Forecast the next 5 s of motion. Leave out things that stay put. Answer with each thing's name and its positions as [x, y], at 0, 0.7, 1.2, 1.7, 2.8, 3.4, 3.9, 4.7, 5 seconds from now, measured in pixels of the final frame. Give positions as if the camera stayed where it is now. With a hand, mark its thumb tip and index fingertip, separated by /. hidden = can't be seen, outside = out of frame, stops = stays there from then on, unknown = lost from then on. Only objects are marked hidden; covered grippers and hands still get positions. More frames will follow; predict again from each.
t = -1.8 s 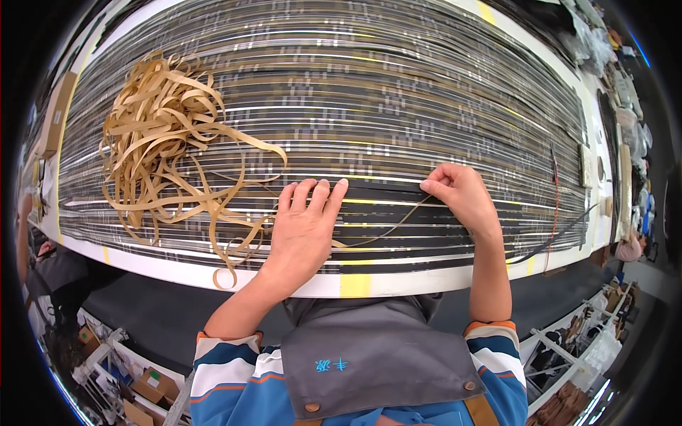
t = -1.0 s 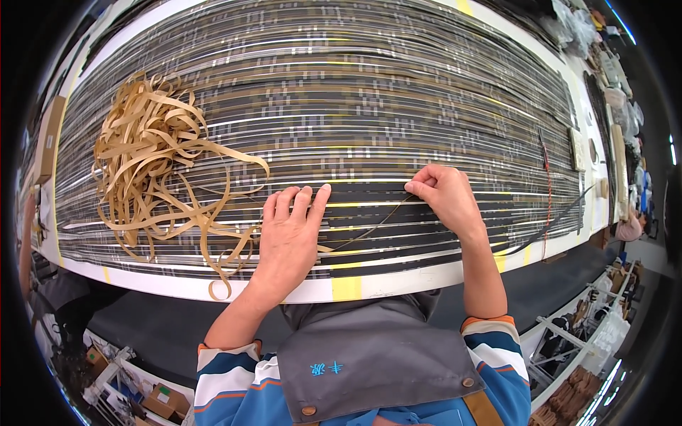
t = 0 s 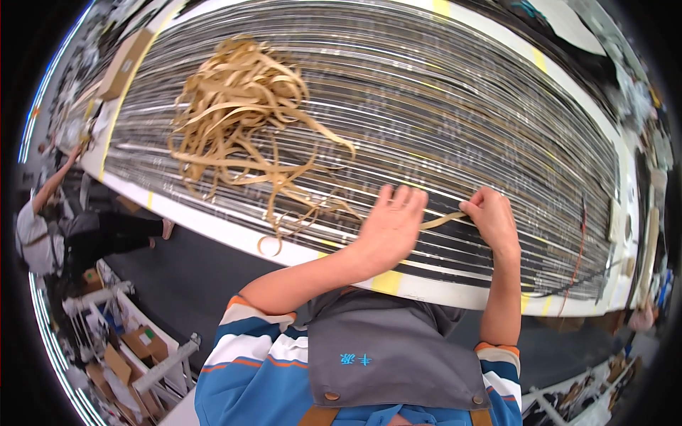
black adhesive strip: [458, 208] [483, 219] [478, 212] [472, 210] [465, 222] [477, 230] [502, 228] stops
tan backing paper strip: [439, 222] [500, 262] [383, 212] [394, 203] [509, 281] stops
left hand: [407, 223]/[421, 193] [449, 228]/[451, 215] [428, 225]/[449, 201] [430, 223]/[452, 198] [420, 221]/[447, 198] [421, 223]/[447, 199] [418, 225]/[448, 201] stops
right hand: [464, 204]/[473, 210] [487, 219]/[497, 225] [483, 222]/[486, 222] [473, 227]/[474, 218] [449, 339]/[452, 333] [479, 238]/[483, 241] [505, 226]/[508, 234] [503, 221]/[507, 223] [503, 220]/[508, 223]

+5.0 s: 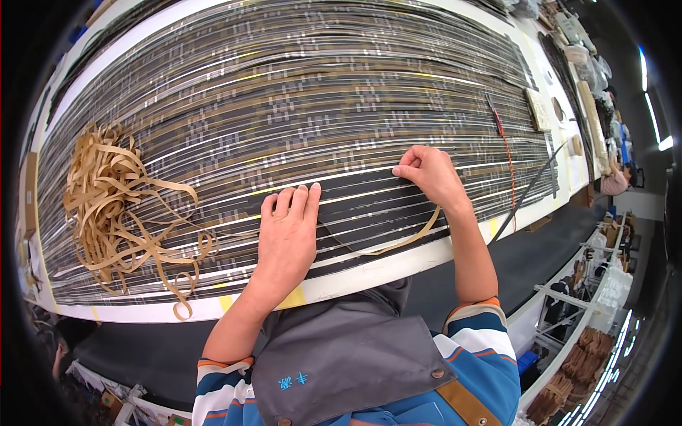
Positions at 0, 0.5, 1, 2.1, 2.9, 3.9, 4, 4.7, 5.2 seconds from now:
black adhesive strip: [392, 176] [408, 156] [423, 145] [399, 173] [411, 183] [433, 167] [432, 166] [427, 167] [421, 162]
tan backing paper strip: [405, 242] [405, 242] [405, 242] [454, 220] [499, 237] [499, 237] [499, 237] [499, 237] hidden
left hand: [297, 225]/[316, 186] [394, 202]/[386, 190] [396, 187]/[387, 179] [369, 200]/[384, 170] [360, 200]/[376, 171] [365, 205]/[385, 173] [364, 206]/[384, 174] unknown
right hand: [396, 171]/[405, 171] [404, 161]/[419, 159] [427, 155]/[435, 149] [437, 213]/[442, 214] [420, 200]/[430, 185] [449, 163]/[450, 165] [446, 161]/[447, 162] [443, 162]/[447, 164] [428, 160]/[434, 158]

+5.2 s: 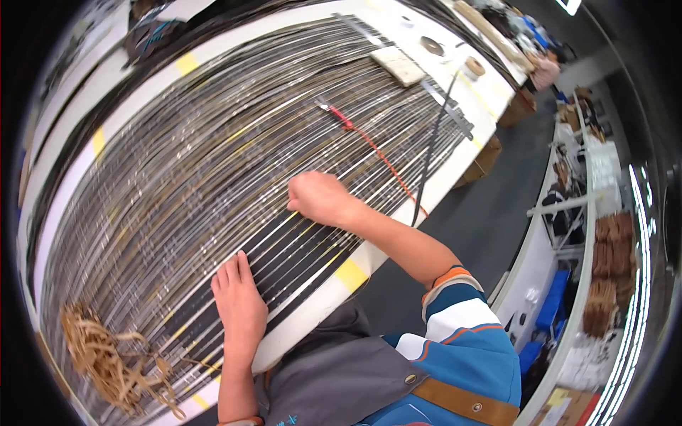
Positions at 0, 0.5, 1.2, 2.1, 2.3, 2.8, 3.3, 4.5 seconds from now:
black adhesive strip: [288, 212] [316, 220] [303, 205] [310, 195] [314, 192] [324, 185] [414, 201] [414, 201]
tan backing paper strip: hidden hidden [343, 257] [326, 264] [327, 260] [339, 243] [318, 273] [318, 273]
red-handled snips: [337, 113] [337, 113] [337, 113] [337, 113] [337, 113] [337, 113] [349, 112] [335, 212]
left hand: [247, 286]/[241, 254] [293, 244]/[292, 216] [304, 239]/[296, 209] [305, 234]/[299, 211] [306, 234]/[300, 218] [311, 226]/[308, 195] [281, 242]/[284, 225] [295, 228]/[300, 203]
right hand: [292, 206]/[299, 200] [296, 206]/[306, 196] [332, 182]/[346, 179] [342, 173]/[358, 169] [344, 169]/[359, 166] [349, 159]/[363, 155] [343, 111]/[353, 112] [332, 221]/[345, 221]

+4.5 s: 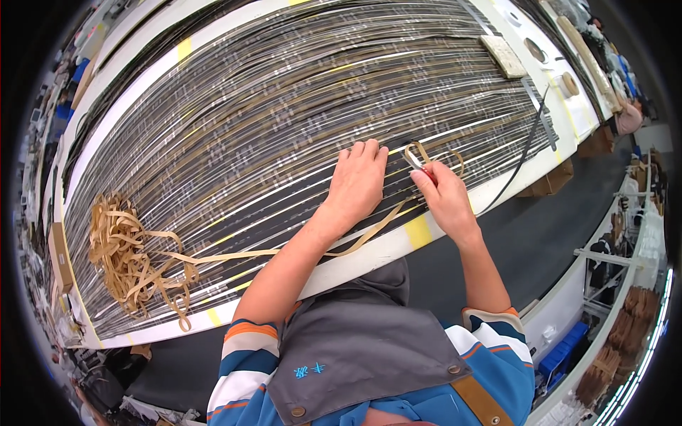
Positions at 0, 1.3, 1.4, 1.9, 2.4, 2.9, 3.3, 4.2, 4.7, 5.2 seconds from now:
black adhesive strip: [514, 173] [514, 173] [514, 173] [474, 196] [307, 253] [257, 261] [259, 251] [276, 295] [284, 296] [174, 296]
tan backing paper strip: [382, 224] [382, 224] [382, 224] [395, 227] [289, 240] [276, 231] [280, 228] [279, 264] [231, 277] [216, 288]
red-handled snips: [419, 164] [419, 152] [444, 131] [485, 103] stops
left hand: [374, 170]/[384, 148] [379, 171]/[388, 150] [379, 170]/[386, 154] [388, 170]/[390, 157] [361, 243]/[357, 216] [311, 257]/[309, 242] [305, 257]/[303, 242] [224, 296]/[230, 295] [156, 292]/[157, 293] [189, 284]/[184, 269]
right hand: [414, 172]/[423, 177] [417, 155]/[425, 154] [439, 136]/[447, 137] [443, 139]/[456, 146] [373, 222]/[373, 220] [326, 252]/[325, 247] [317, 255]/[312, 245] [384, 252]/[389, 251] [400, 300]/[419, 268] [254, 277]/[248, 272]

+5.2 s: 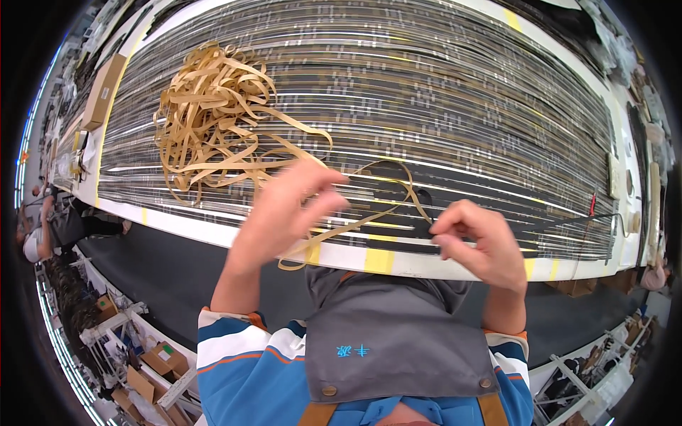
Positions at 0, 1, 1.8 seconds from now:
black adhesive strip: [437, 229] [440, 206] [408, 135]
left hand: [335, 204]/[335, 184] [359, 189]/[357, 184] [354, 170]/[368, 157]
right hand: [440, 241]/[437, 233] [455, 213]/[455, 207] [426, 147]/[429, 152]

